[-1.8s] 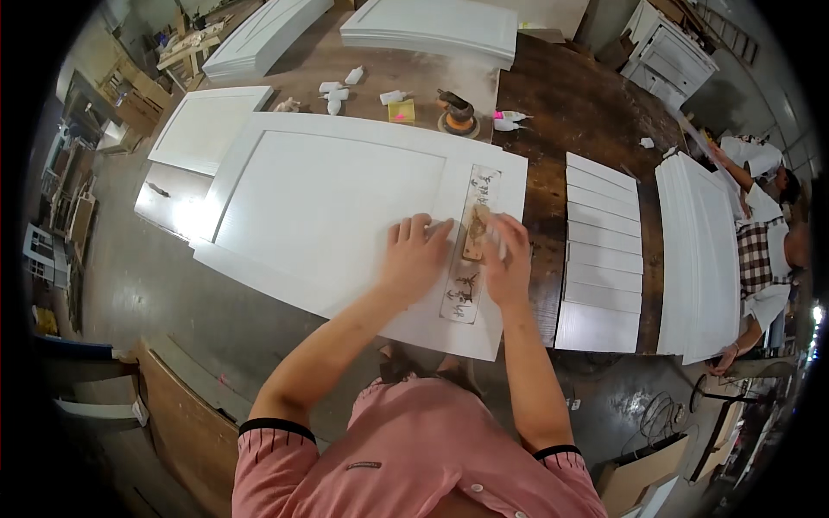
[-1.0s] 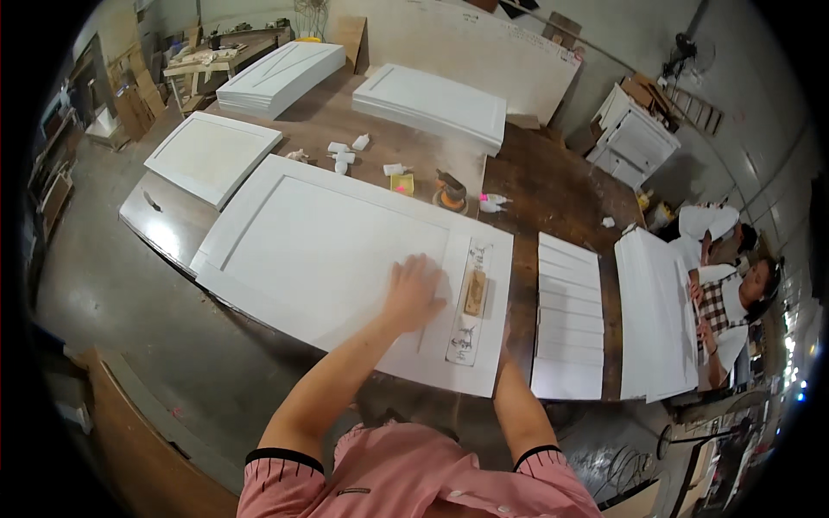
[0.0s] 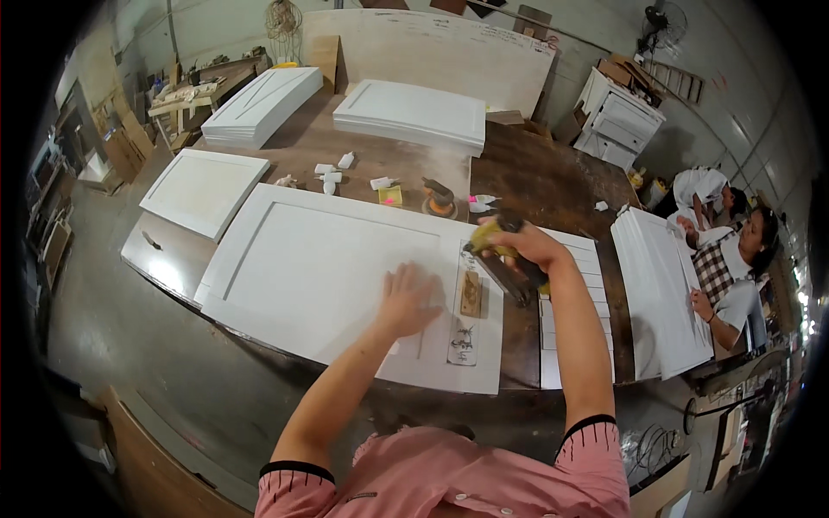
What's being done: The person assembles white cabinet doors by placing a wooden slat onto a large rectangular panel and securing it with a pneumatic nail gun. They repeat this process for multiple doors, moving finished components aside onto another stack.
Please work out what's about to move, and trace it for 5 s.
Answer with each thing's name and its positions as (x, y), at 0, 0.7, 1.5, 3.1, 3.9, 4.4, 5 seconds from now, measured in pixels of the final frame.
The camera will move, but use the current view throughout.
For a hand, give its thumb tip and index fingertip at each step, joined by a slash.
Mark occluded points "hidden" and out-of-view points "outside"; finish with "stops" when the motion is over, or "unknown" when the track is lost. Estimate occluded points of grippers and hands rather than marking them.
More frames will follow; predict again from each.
white cabinet door: (352, 278) (352, 278) (352, 278) (352, 278) (349, 288) (323, 275) (326, 307)
yellow and black pneumatic nail gun: (503, 256) (484, 253) (482, 343) hidden hidden (464, 368) hidden
clear spacer template with wooden handle: (469, 300) (469, 300) (469, 300) (522, 286) (506, 304) stops
left hand: (437, 311)/(434, 276) (435, 312)/(431, 276) (424, 352)/(428, 325) (427, 330)/(425, 320) (392, 376)/(391, 342) (330, 298)/(315, 261) (305, 381)/(272, 356)
right hand: (493, 238)/(486, 230) (460, 235)/(463, 244) (473, 362)/(462, 329) (517, 298)/(530, 279) (507, 339)/(508, 311) (489, 339)/(505, 327) (497, 386)/(486, 370)

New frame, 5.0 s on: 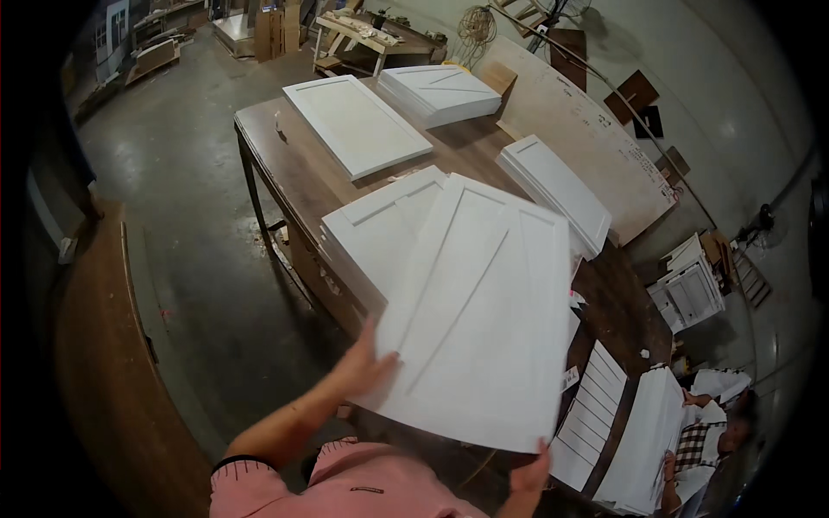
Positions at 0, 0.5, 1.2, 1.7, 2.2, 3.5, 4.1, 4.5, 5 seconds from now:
white cabinet door: (473, 311) (427, 398) hidden hidden hidden hidden hidden hidden hidden
white cabinet door: (386, 233) (386, 233) (386, 233) (386, 233) (386, 233) (386, 233) (386, 233) (476, 289) (566, 247)
left hand: (395, 357)/(370, 316) (355, 435)/(336, 405) unknown
right hand: (543, 437)/(536, 422) (499, 433)/(485, 427) outside unknown

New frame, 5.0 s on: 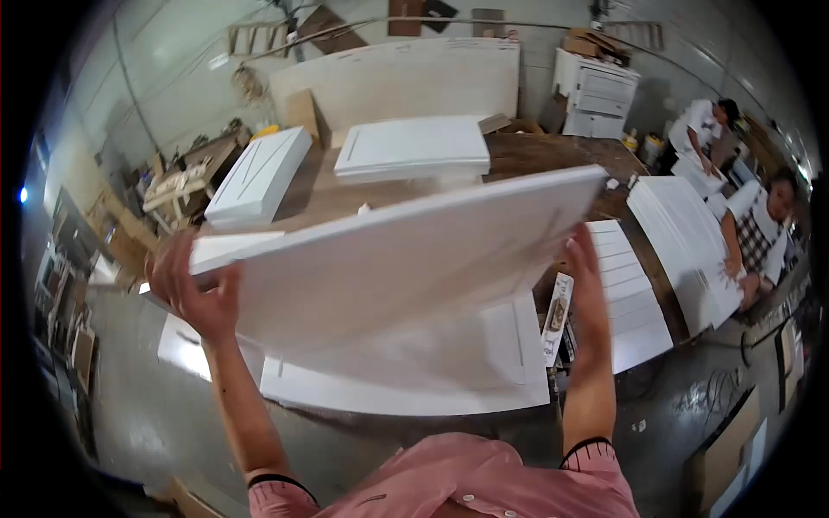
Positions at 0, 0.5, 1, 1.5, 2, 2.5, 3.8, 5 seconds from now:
white cabinet door: (395, 265) (410, 316) (420, 340) stops
clear spacer template with wooden handle: (557, 317) (557, 317) (559, 306) (509, 359) (518, 326) stops
white wooden slat: hidden hidden hidden hidden (629, 340) (631, 345) (613, 344) (499, 346)
left hand: (234, 259)/(188, 238) (264, 315)/(250, 313) (409, 390)/(404, 359) (449, 400)/(452, 368) (440, 392)/(442, 366) (411, 372)/(409, 355) (512, 381)/(516, 371) (461, 345)/(456, 329)
right hand: (570, 244)/(579, 224) (535, 287)/(540, 277) (557, 306)/(563, 300) (509, 356)/(512, 335) (530, 315)/(536, 300) (658, 326)/(663, 325) (610, 374)/(606, 341) (569, 394)/(582, 350)

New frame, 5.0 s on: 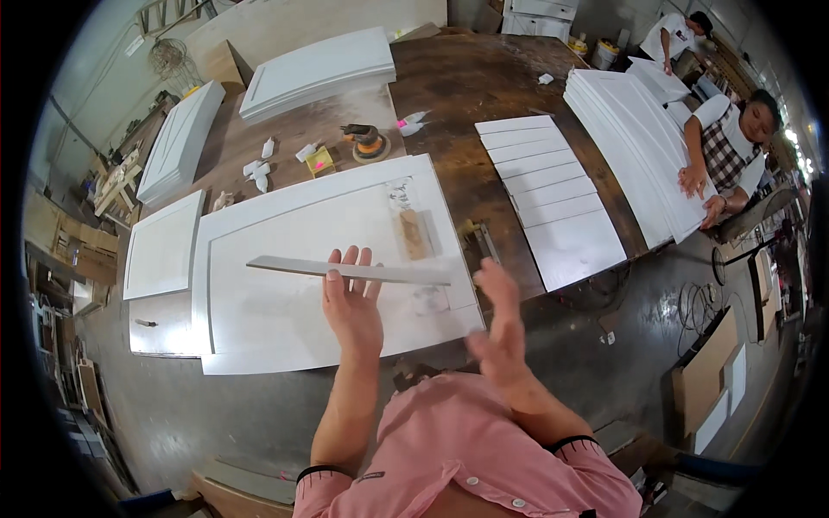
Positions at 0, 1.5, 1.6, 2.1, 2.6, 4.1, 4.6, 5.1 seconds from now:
yellow and black pneumatic nail gun: (482, 246) (482, 246) (482, 246) (482, 246) (482, 246) (482, 246) (416, 187) (410, 186)
white wooden slat: (350, 271) (381, 260) (383, 258) (387, 252) (387, 248) (385, 254) stops
left hand: (327, 270)/(335, 251) (402, 250)/(373, 242) (402, 248)/(374, 240) (404, 241)/(375, 237) (399, 242)/(377, 225) (400, 230)/(369, 196) stops
right hand: (463, 330)/(480, 271) (422, 250)/(421, 222) (421, 253)/(421, 225) (423, 255)/(421, 226) (420, 252)/(419, 226) (485, 227)/(498, 189) (390, 179)/(396, 180) (378, 183)/(390, 185)

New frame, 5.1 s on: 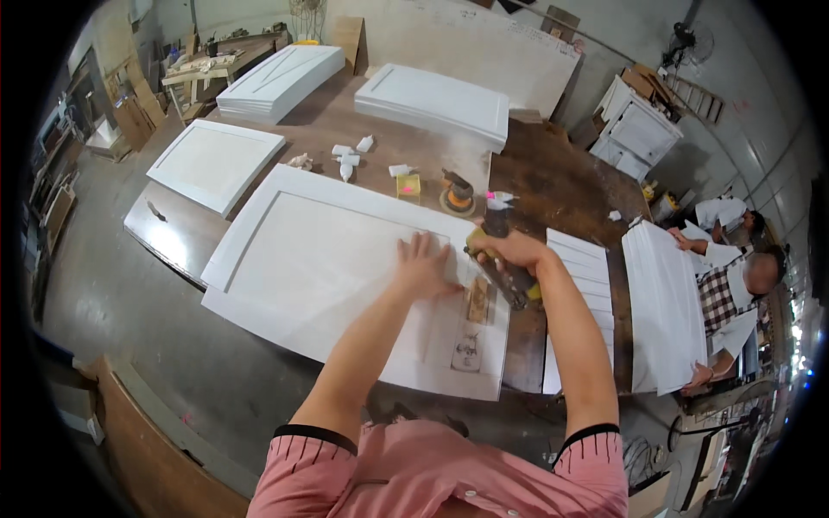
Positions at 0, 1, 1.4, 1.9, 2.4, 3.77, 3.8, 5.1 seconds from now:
white cabinet door: (356, 275) (356, 275) (356, 275) (356, 275) (356, 275) (356, 275) (356, 275) (351, 311)
yellow and black pneumatic nail gun: (500, 259) (479, 346) (534, 325) hidden hidden (515, 347) stops
clear spacer template with wooden handle: (475, 306) (475, 306) (475, 306) (470, 303) (521, 298) (542, 335) (542, 334) (534, 342)
left hand: (459, 292)/(447, 243) (423, 354)/(435, 323) (424, 343)/(432, 317) (423, 343)/(426, 316) (427, 341)/(428, 313) (399, 379)/(419, 356) (391, 371)/(412, 350) (279, 381)/(266, 372)
right hand: (476, 242)/(477, 247) (468, 369)/(458, 331) (528, 323)/(533, 290) (474, 311)/(488, 292) (519, 307)/(531, 288) (533, 365)/(543, 351) (532, 362)/(541, 346) (444, 412)/(441, 399)

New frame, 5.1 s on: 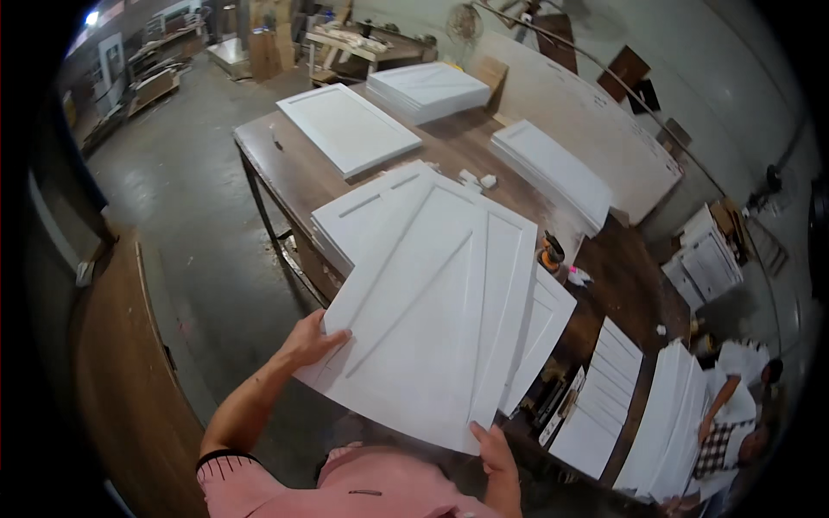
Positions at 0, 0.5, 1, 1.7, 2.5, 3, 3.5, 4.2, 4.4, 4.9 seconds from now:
white cabinet door: (430, 311) (320, 355) outside hidden hidden hidden hidden hidden hidden hidden
white cabinet door: (356, 218) (356, 218) (356, 218) (356, 218) (356, 218) (356, 218) (356, 218) (356, 218) (454, 278) (492, 271)
left hand: (348, 334)/(333, 322) (280, 471)/(253, 453) unknown
right hand: (474, 427)/(472, 418) (434, 450)/(429, 445) outside unknown

